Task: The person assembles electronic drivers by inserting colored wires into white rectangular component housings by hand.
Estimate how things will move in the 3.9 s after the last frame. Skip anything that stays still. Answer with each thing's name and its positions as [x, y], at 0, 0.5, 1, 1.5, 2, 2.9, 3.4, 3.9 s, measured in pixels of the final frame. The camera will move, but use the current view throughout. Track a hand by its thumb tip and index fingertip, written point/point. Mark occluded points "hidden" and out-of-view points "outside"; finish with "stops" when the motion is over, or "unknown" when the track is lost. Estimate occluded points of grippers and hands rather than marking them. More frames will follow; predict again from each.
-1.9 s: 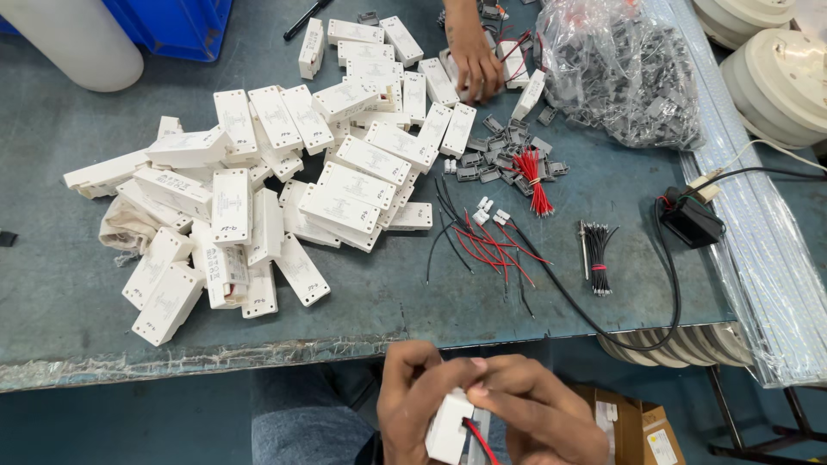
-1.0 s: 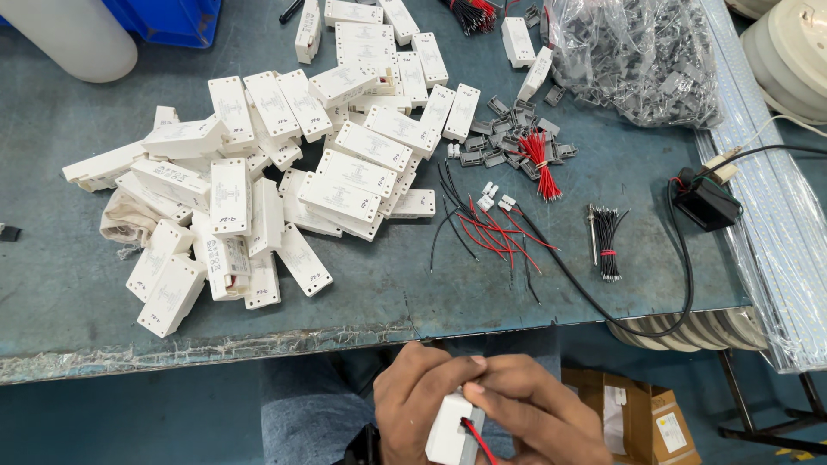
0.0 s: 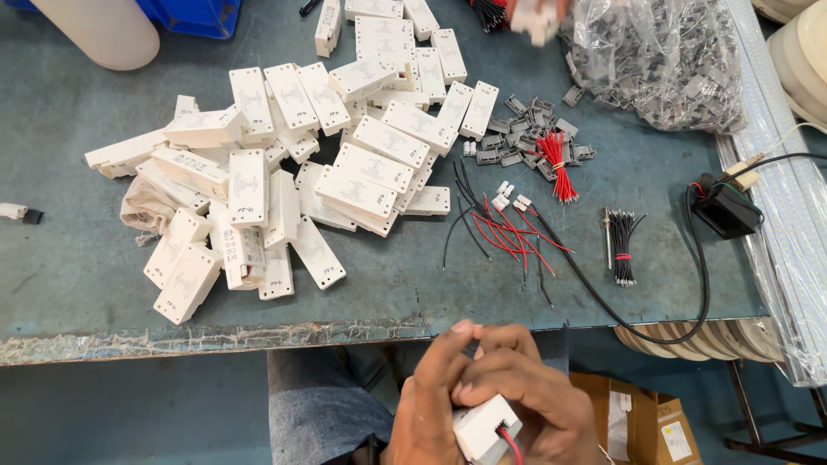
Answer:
white rectangular driver housing: [486, 430] [477, 407] [433, 324] [495, 44] stops
short black wire: [450, 235] [450, 235] [450, 235] [450, 235] [450, 235] [450, 235] [450, 242] [470, 229]
left hand: [503, 404]/[459, 329] [505, 399]/[486, 334] [452, 303]/[445, 282] [409, 272]/[401, 257] [409, 279]/[403, 264] [409, 281]/[403, 266] [415, 283]/[408, 268] [414, 284]/[409, 269]
right hand: [489, 441]/[471, 398] [483, 450]/[467, 386] [436, 364]/[425, 332] [527, 93]/[519, 96] [569, 228]/[564, 216] [613, 246]/[613, 241] [459, 229]/[466, 217] [474, 240]/[473, 223]

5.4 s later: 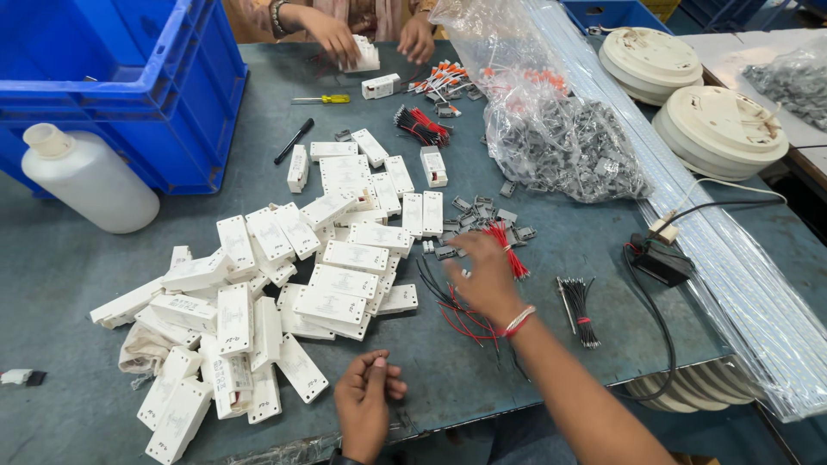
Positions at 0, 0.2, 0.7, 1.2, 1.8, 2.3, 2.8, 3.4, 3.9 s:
white rectangular driver housing: [329, 306] [329, 306] [339, 314] [467, 372] [439, 387] [430, 391] stops
thin metal push tool: [566, 305] [566, 305] [566, 305] [566, 305] [566, 305] [568, 308] [553, 290] [429, 360] [415, 363]
short black wire: [394, 407] [396, 408] [397, 409] [388, 420] [391, 407] [394, 397] [394, 393] [400, 389] [400, 388]
left hand: [380, 360]/[388, 353] [375, 363]/[385, 357] [371, 365]/[383, 361] [373, 369]/[380, 360] [410, 382]/[413, 376] [398, 395]/[399, 392] [394, 393]/[395, 390] stops
right hand: [446, 265]/[449, 244] [359, 334]/[365, 298] [356, 338]/[361, 312] [488, 362]/[484, 363] [456, 371]/[447, 364] [565, 304]/[573, 303] [555, 298]/[555, 285] [433, 373]/[431, 334] [424, 373]/[413, 342]

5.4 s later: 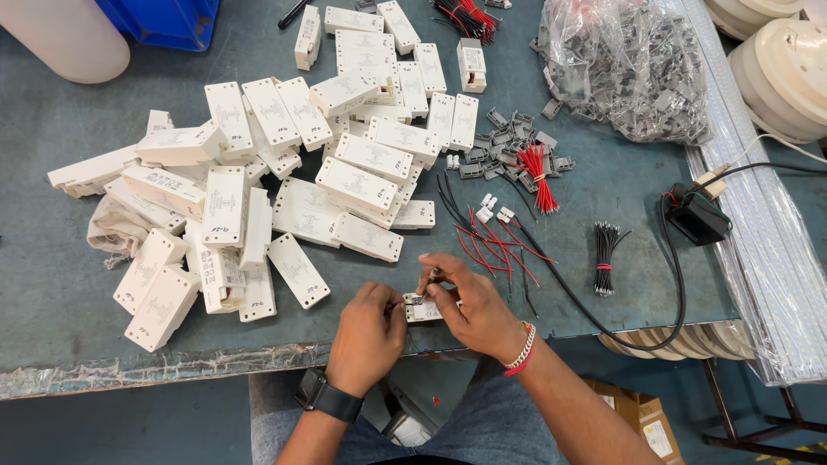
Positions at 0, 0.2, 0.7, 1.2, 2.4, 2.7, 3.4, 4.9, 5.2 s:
white rectangular driver housing: [428, 307] [428, 307] [428, 307] [443, 293] [447, 303] [447, 303] [447, 303] [450, 297] [438, 294]
thin metal push tool: [432, 278] [427, 282] [433, 281] [565, 204] [485, 284] [468, 268] [436, 275] [582, 244] [582, 244]
short red wire: hidden hidden hidden hidden [397, 262] [420, 302] [417, 300] [407, 293] [399, 294]
left hand: [399, 306]/[397, 305] [402, 305]/[400, 302] [412, 303]/[410, 304] [436, 322]/[420, 303] [390, 272]/[395, 269] [413, 309]/[415, 301] [415, 303]/[409, 307] [398, 299]/[398, 293] [393, 299]/[397, 292]
right hand: [432, 290]/[424, 257] [429, 294]/[419, 262] [435, 292]/[428, 262] [556, 206]/[555, 205] [501, 253]/[472, 278] [459, 277]/[457, 275] [440, 287]/[433, 276] [487, 182]/[488, 163] [473, 174]/[478, 166]

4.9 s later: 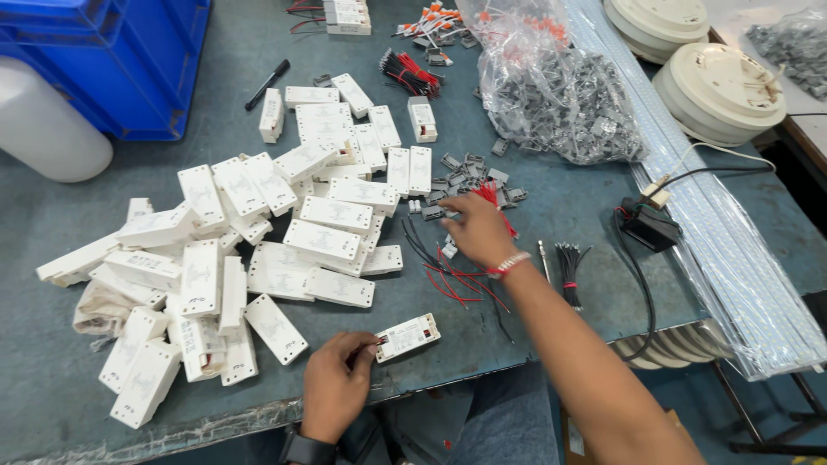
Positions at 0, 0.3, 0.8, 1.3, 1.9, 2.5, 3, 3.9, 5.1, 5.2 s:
white rectangular driver housing: [407, 337] [397, 337] [397, 336] [375, 350] [361, 356] [358, 354] [357, 356] [391, 427] outside outside
short black wire: hidden hidden hidden hidden hidden hidden hidden [431, 457] outside outside
short red wire: [380, 340] [369, 341] [372, 340] [366, 346] hidden hidden hidden [440, 427] [455, 457] [452, 460]
small grey plastic cover: hidden [446, 215] [459, 302] [397, 343] [373, 351] [372, 349] [372, 350] hidden hidden hidden
left hand: [371, 346]/[372, 341] [367, 347]/[370, 340] [364, 349]/[372, 341] [358, 351]/[358, 335] [354, 351]/[353, 332] [351, 352]/[351, 333] [351, 350]/[351, 333] [455, 420]/[429, 353] outside/[431, 394] outside/[427, 395]
right hand: [445, 224]/[443, 207] [429, 219]/[433, 211] [466, 292]/[458, 290] [397, 366]/[384, 331] [378, 373]/[359, 336] [376, 369]/[365, 334] [375, 375]/[367, 336] [441, 406]/[440, 385] outside/[429, 416] outside/[428, 417]

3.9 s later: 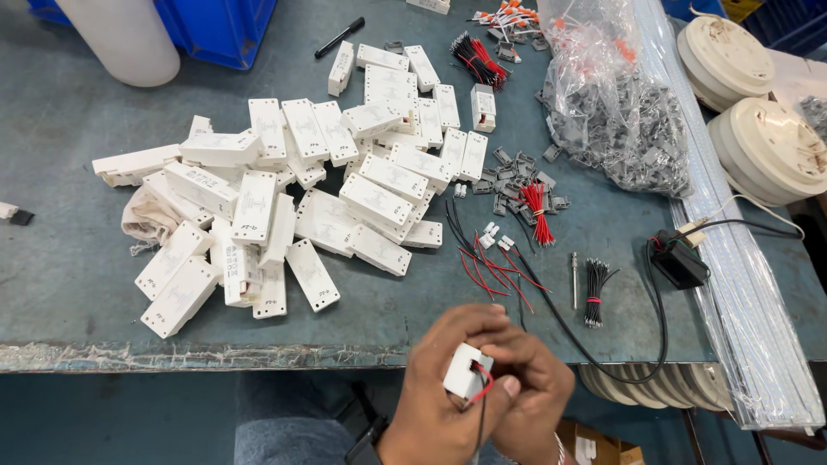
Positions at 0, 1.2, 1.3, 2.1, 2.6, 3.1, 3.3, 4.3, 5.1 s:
white rectangular driver housing: [468, 372] [464, 403] [462, 404] [489, 408] [475, 390] [465, 324] [466, 311] [530, 111] [546, 85]
white rectangular driver housing: [420, 164] [420, 164] [420, 164] [420, 164] [420, 164] [420, 164] [420, 164] [420, 164] [509, 209]
short black wire: [482, 413] [502, 430] [500, 432] [482, 382] [473, 358] hidden hidden hidden hidden
short red wire: [482, 391] [501, 421] [498, 424] [515, 385] [472, 332] [510, 320] [492, 307] hidden [552, 122]
left hand: [513, 383]/[499, 317] [495, 431]/[489, 356] [492, 428]/[485, 356] [527, 428]/[494, 338] [515, 412]/[493, 338] [460, 350]/[466, 303] [458, 335]/[456, 296] [435, 313]/[428, 285] [434, 312]/[430, 288]
right hand: [484, 373]/[486, 353] [472, 431]/[487, 375] [471, 431]/[485, 376] [527, 445]/[471, 389] [517, 405]/[467, 365] [494, 327]/[488, 322] [510, 323]/[510, 315] [537, 137]/[526, 143] [499, 202]/[523, 171]

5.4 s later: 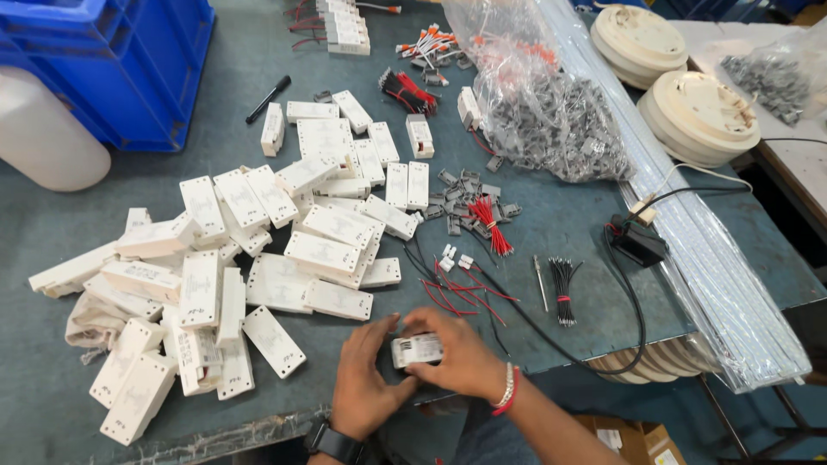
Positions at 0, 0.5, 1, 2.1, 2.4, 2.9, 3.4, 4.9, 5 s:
thin metal push tool: [540, 283] [540, 285] [527, 254] [438, 343] [428, 360] [470, 347] [424, 322] hidden hidden
short black wire: hidden [495, 336] [495, 336] [400, 308] [385, 355] [380, 359] [389, 353] hidden hidden
left hand: [413, 375]/[394, 317] [410, 373]/[399, 321] [409, 374]/[398, 327] [413, 341]/[410, 325] [358, 343]/[375, 340] [369, 358]/[369, 362] [384, 351]/[377, 353] [397, 342]/[397, 342] [389, 346]/[390, 347]
right hand: [409, 367]/[406, 321] [541, 282]/[550, 285] [533, 259]/[524, 255] [433, 356]/[436, 358] [410, 384]/[416, 386] [474, 338]/[455, 350] [420, 335]/[425, 295] unknown

